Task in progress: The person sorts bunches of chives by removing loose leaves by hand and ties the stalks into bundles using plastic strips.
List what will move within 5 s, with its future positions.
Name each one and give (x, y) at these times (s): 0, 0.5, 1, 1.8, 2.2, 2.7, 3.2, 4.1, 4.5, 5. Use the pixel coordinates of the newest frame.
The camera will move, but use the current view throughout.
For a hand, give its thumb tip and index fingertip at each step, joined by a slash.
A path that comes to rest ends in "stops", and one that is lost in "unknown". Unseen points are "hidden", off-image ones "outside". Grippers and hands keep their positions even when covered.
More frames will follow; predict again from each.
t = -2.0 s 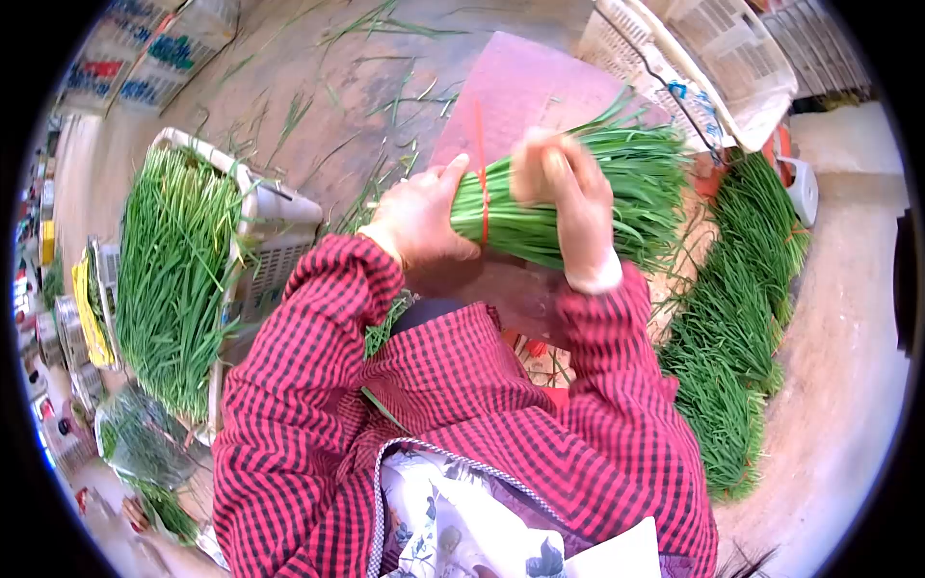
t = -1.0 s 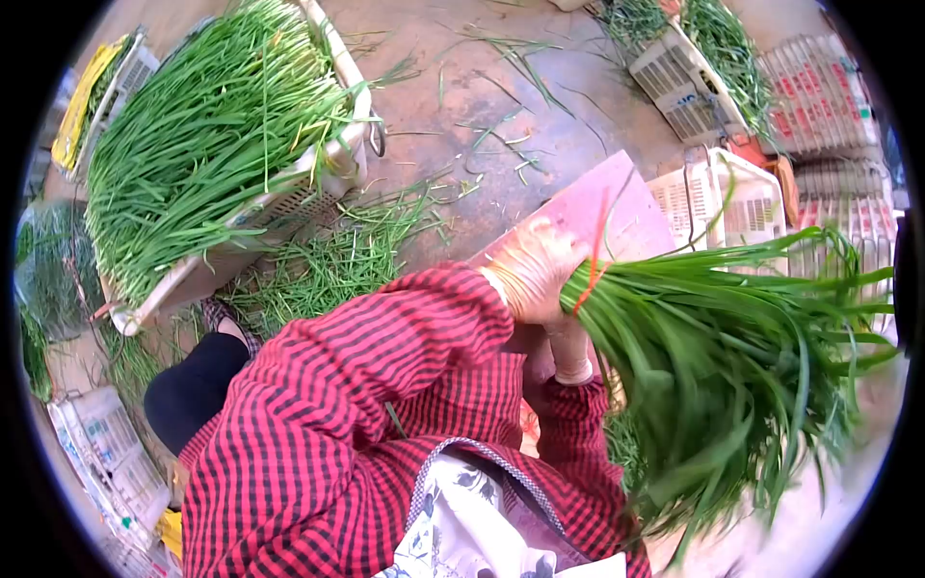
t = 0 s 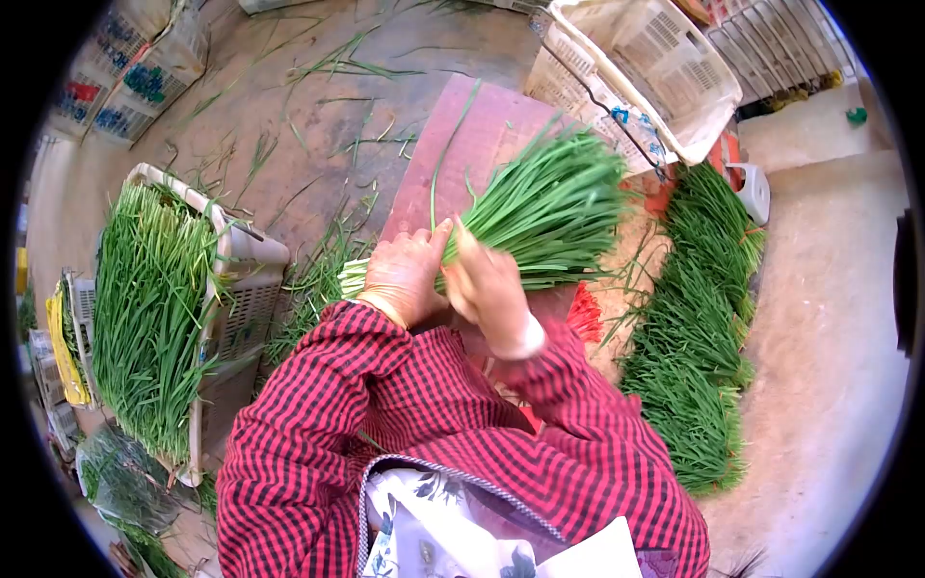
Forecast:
chive bundle tied with red strip: (513, 224) (402, 306) (518, 272) (708, 285) (708, 285) (708, 285) (708, 285) (708, 285) (708, 285) hidden
single red plastic strip: hidden hidden hidden hidden hidden hidden (576, 360) (483, 167) stops
left hand: (446, 293)/(436, 219) (387, 348)/(442, 305) (487, 382)/(576, 340) (336, 348)/(348, 297) (334, 365)/(339, 317) (573, 352)/(585, 333) (577, 378)/(569, 382) (400, 292)/(390, 260) (271, 421)/(272, 409) (229, 467)/(222, 453)
right hand: (467, 248)/(459, 281) (476, 398)/(466, 260) (595, 381)/(604, 333) (650, 318)/(653, 310) (545, 313)/(550, 312) (548, 341)/(544, 344) (546, 341)/(544, 335) (502, 334)/(532, 300) (490, 303)/(529, 258) (506, 287)/(514, 293)

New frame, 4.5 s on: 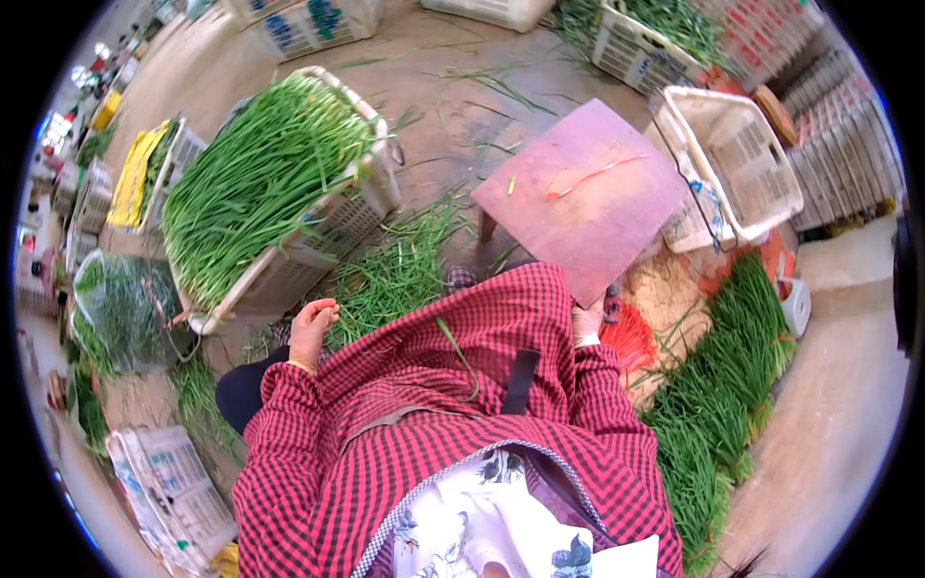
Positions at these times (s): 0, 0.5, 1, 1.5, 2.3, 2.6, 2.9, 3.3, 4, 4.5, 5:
untied bunch of chives: hidden hidden hidden (213, 217) (215, 224) (211, 243) (207, 240) (203, 240) (183, 252) (155, 171) (367, 263)
cloth-wrapped wire basket handle: (171, 322) (171, 322) (171, 322) (171, 322) (160, 298) (165, 301) (164, 298) (188, 330) stops
left hand: (327, 308)/(331, 301) (266, 316)/(268, 302) (189, 269)/(188, 264) (201, 280)/(198, 266) (177, 334)/(180, 334) (186, 336)/(186, 332) (182, 328)/(186, 325) (209, 356)/(209, 357) (155, 273)/(157, 252) (161, 213)/(114, 205) (295, 249)/(312, 236)
right hand: (558, 295)/(599, 273) (580, 277)/(583, 287) (249, 161)/(240, 136) (193, 249)/(177, 210) (198, 251)/(188, 223) (207, 268)/(186, 242) (196, 268)/(174, 240) (191, 264)/(185, 246) (178, 271)/(161, 234) (133, 195)/(130, 152) (337, 311)/(318, 217)

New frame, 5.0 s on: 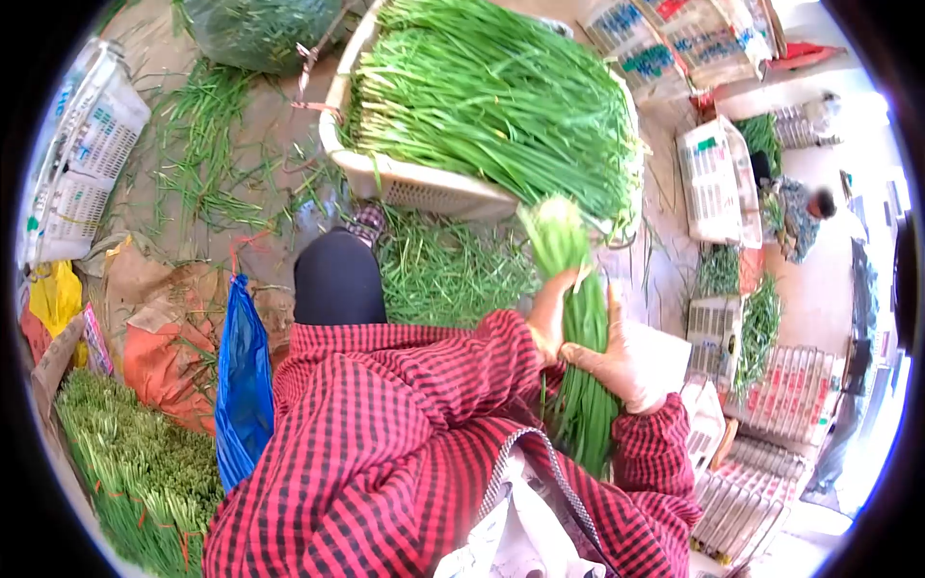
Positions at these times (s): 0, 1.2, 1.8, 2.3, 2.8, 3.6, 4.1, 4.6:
untied bunch of chives: (581, 325) (553, 301) (530, 311) (546, 346) (515, 355) (442, 336) (456, 338) (470, 364)
left hand: (580, 265)/(594, 274) (555, 376)/(556, 383) (541, 295)/(555, 322) (538, 389)/(540, 381) (456, 429)/(478, 375) (399, 417)/(397, 376) (404, 422)/(403, 390) (414, 443)/(423, 406)
right hand: (566, 352)/(619, 281) (584, 324)/(594, 320) (539, 359)/(547, 347) (585, 367)/(545, 343) (607, 288)/(601, 276) (581, 358)/(577, 321) (618, 322)/(629, 303) (592, 325)/(595, 323)

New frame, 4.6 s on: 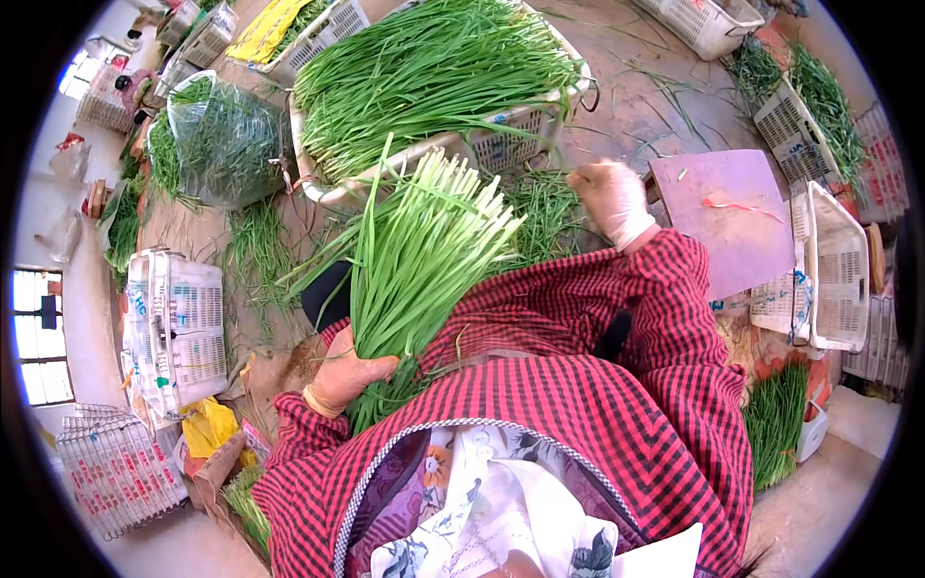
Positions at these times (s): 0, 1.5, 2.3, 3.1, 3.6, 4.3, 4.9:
untied bunch of chives: (412, 275) (452, 284) (418, 289) (433, 323) (430, 325) (422, 320) (432, 327)
left hand: (400, 362)/(401, 329) (421, 331)/(410, 275) (357, 319)/(382, 274) (369, 336)/(388, 311) (365, 331)/(387, 317) (351, 331)/(370, 318) (362, 341)/(378, 332)
right hand: (575, 184)/(578, 181) (499, 128)/(486, 149) (507, 224)/(529, 218) (467, 260)/(492, 253) (465, 277)/(481, 272) (585, 240)/(586, 201) (569, 241)/(562, 248)

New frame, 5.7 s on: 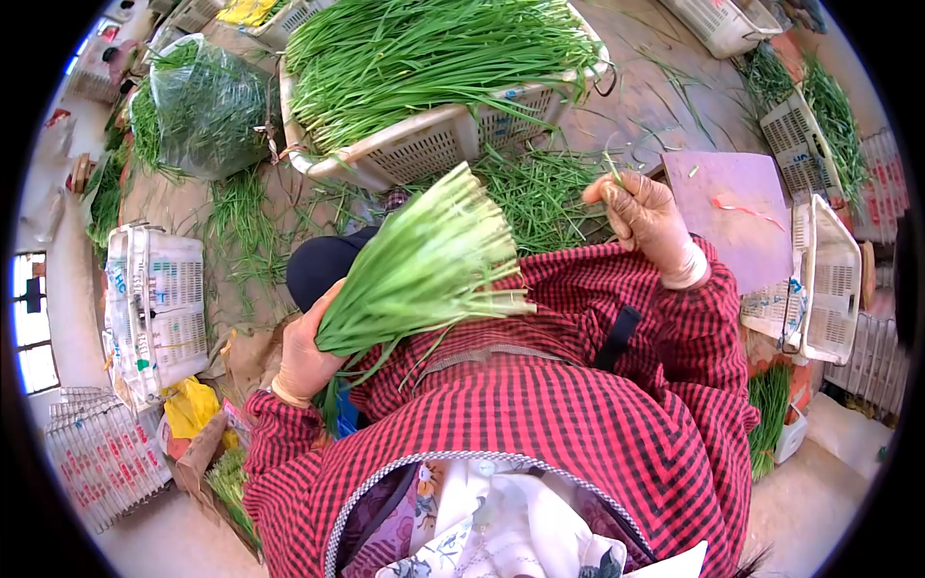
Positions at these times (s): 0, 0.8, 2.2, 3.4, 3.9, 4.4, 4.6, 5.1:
untied bunch of chives: (405, 282) (403, 251) (401, 248) (378, 248) (381, 241) (393, 239) stops
left hand: (360, 333)/(344, 283) (375, 343)/(374, 303) (367, 354)/(383, 321) (356, 343)/(382, 319) (362, 347)/(383, 340) (383, 343)/(403, 319) (381, 343)/(403, 330) (377, 347)/(395, 310)
right hand: (600, 194)/(586, 205) (560, 152)/(556, 155) (596, 105)/(596, 98) (596, 131)/(601, 128) (495, 159)/(497, 148) (467, 200)/(474, 179) (497, 154)/(490, 150) (593, 149)/(598, 140)

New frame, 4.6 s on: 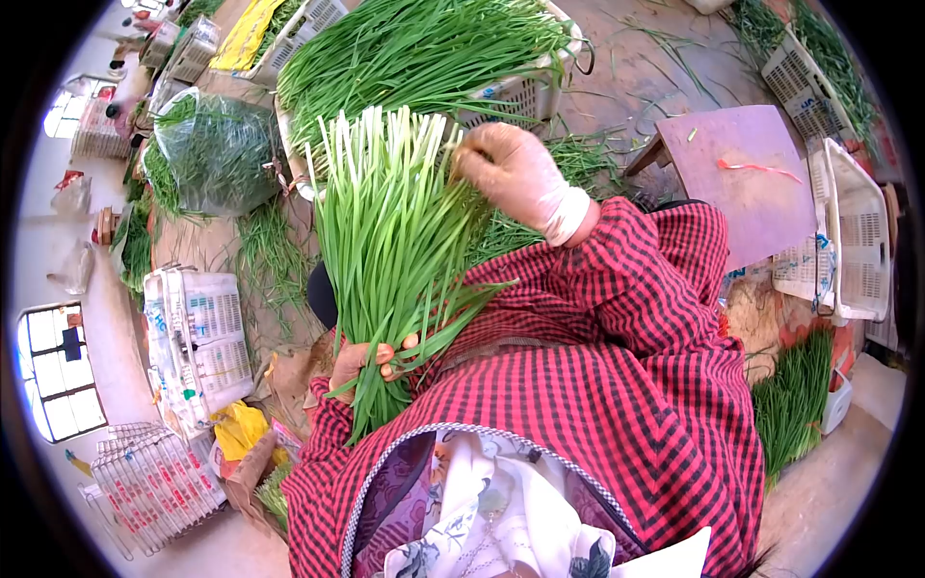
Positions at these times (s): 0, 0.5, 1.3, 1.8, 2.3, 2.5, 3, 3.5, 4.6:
untied bunch of chives: (390, 253) (390, 255) (412, 259) (405, 254) (418, 261) (398, 244) (391, 163) (526, 127) (455, 246)
left hand: (384, 349)/(407, 335) (382, 352)/(398, 317) (393, 368)/(409, 328) (392, 363)/(404, 327) (409, 360)/(416, 306) (390, 344)/(394, 296) (403, 251)/(399, 215) (553, 248)/(500, 152) (437, 198)/(442, 138)
right hand: (457, 159)/(455, 156) (570, 132)/(576, 121) (543, 102)/(549, 80) (552, 127)/(544, 123) (467, 168)/(466, 154) (555, 130)/(552, 124) (495, 191)/(452, 143) (513, 135)/(495, 121) (469, 275)/(475, 222)

